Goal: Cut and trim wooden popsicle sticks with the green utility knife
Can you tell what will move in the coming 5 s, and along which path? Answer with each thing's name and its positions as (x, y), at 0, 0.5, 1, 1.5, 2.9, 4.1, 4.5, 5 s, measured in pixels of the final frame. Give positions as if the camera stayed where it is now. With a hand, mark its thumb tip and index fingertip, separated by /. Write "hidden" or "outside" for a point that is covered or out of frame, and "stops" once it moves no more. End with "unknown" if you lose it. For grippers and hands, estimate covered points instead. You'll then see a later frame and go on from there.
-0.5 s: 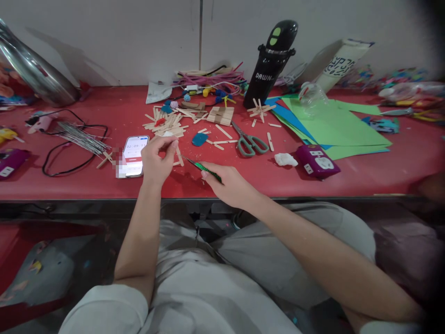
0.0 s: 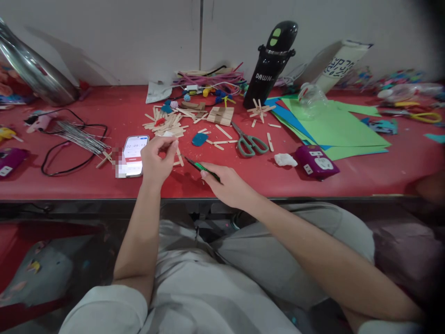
green utility knife: (204, 170) (203, 169) (199, 169) (200, 168) (200, 167) (214, 160) (225, 138) (233, 132)
wooden popsicle stick: (179, 155) (180, 155) (181, 156) (182, 156) (183, 156) (176, 145) (194, 150) (204, 155)
left hand: (176, 142)/(178, 142) (176, 143)/(179, 142) (178, 144)/(181, 145) (181, 145)/(183, 144) (181, 143)/(184, 142) (159, 139)/(159, 140) (180, 144)/(172, 144) (200, 167)/(199, 160)
right hand: (202, 172)/(191, 167) (203, 172)/(194, 173) (204, 176)/(194, 160) (205, 173)/(192, 162) (206, 173)/(195, 162) (211, 164)/(201, 150) (206, 151)/(219, 153) (212, 146)/(224, 147)

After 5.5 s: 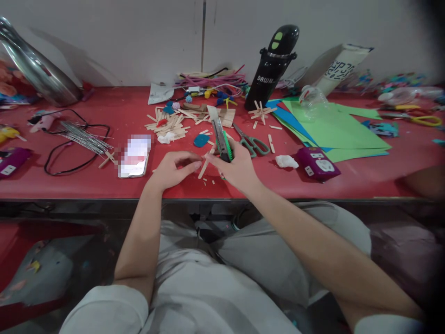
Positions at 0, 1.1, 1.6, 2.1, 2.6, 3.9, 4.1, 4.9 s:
green utility knife: (222, 137) (207, 153) (207, 167) (200, 167) (201, 168) stops
wooden popsicle stick: (207, 162) (185, 152) (183, 154) (186, 156) stops
left hand: (203, 165)/(203, 165) (177, 141)/(177, 145) (175, 142)/(177, 144) (179, 144)/(180, 147) (180, 144)/(181, 147) (183, 144)/(184, 147) (183, 145)/(184, 147) (187, 145)/(189, 143)
right hand: (205, 155)/(214, 152) (205, 160)/(203, 157) (205, 170)/(199, 169) (207, 173)/(194, 157) (207, 176)/(192, 158) stops

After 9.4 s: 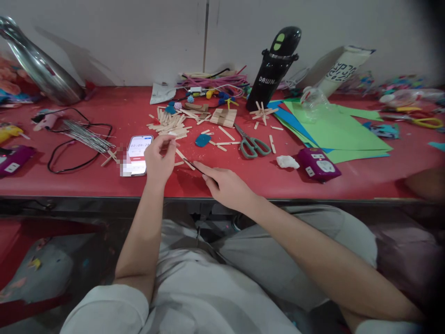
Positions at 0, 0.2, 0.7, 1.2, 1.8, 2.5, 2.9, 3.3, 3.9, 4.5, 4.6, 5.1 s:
green utility knife: (201, 172) (203, 171) (204, 170) (202, 172) (202, 172) (205, 181) (205, 181) (205, 181) (205, 180) (206, 177) (210, 169) (221, 158)
left hand: (173, 141)/(177, 139) (178, 141)/(178, 135) (189, 144)/(186, 137) (172, 141)/(176, 139) (175, 157)/(177, 157) (172, 158)/(178, 156) (172, 158)/(178, 156) (175, 157)/(179, 157) (176, 153)/(176, 154) (177, 148)/(176, 148) (176, 146)/(174, 145) (181, 142)/(182, 142)
right hand: (206, 178)/(192, 163) (208, 176)/(195, 160) (208, 176)/(195, 159) (206, 178)/(194, 164) (206, 178)/(194, 164) (210, 184)/(195, 174) (209, 185)/(195, 174) (209, 185)/(194, 174) (209, 184)/(194, 173) (210, 181)/(195, 170) (213, 173)/(199, 161) (218, 162)/(208, 149)

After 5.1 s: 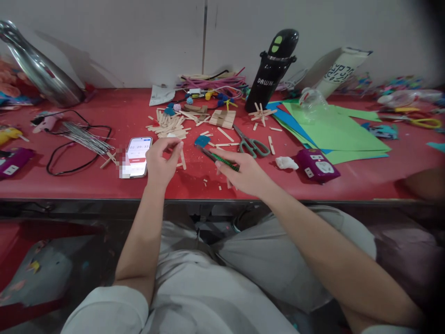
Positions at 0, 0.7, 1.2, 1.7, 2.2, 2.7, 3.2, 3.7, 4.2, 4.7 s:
green utility knife: (220, 160) (209, 168) (208, 169) (208, 169) (207, 170) (205, 170) (205, 170) (205, 171) (207, 170) (211, 164)
wooden popsicle stick: (183, 158) (185, 156) (185, 156) (185, 156) (186, 156) (188, 157) (188, 157) (187, 158) (187, 159) (190, 148)
right hand: (217, 164)/(207, 150) (209, 172)/(196, 157) (208, 172)/(196, 158) (208, 172)/(196, 159) (208, 173)/(195, 160) (208, 174)/(196, 161) (208, 174)/(195, 161) (209, 177)/(196, 161) (210, 174)/(198, 159) (214, 168)/(203, 153)

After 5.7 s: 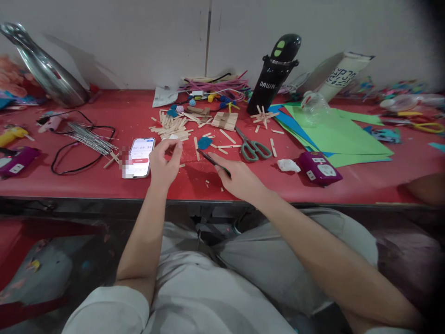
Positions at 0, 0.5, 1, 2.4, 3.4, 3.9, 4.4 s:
green utility knife: (215, 164) (220, 154) (214, 163) (212, 167) (215, 163) (216, 161) (218, 156)
wooden popsicle stick: (197, 148) (201, 132) (198, 149) (190, 156) (194, 151) (196, 148) (199, 136)
left hand: (181, 144)/(183, 146) (180, 145)/(183, 146) (181, 144)/(183, 146) (188, 145)/(191, 140) (173, 142)/(179, 125) (175, 142)/(182, 126) (179, 142)/(186, 130)
right hand: (218, 168)/(208, 153) (222, 160)/(213, 143) (217, 169)/(210, 151) (210, 170)/(213, 178) (215, 167)/(208, 160) (217, 165)/(210, 162) (217, 163)/(212, 155)

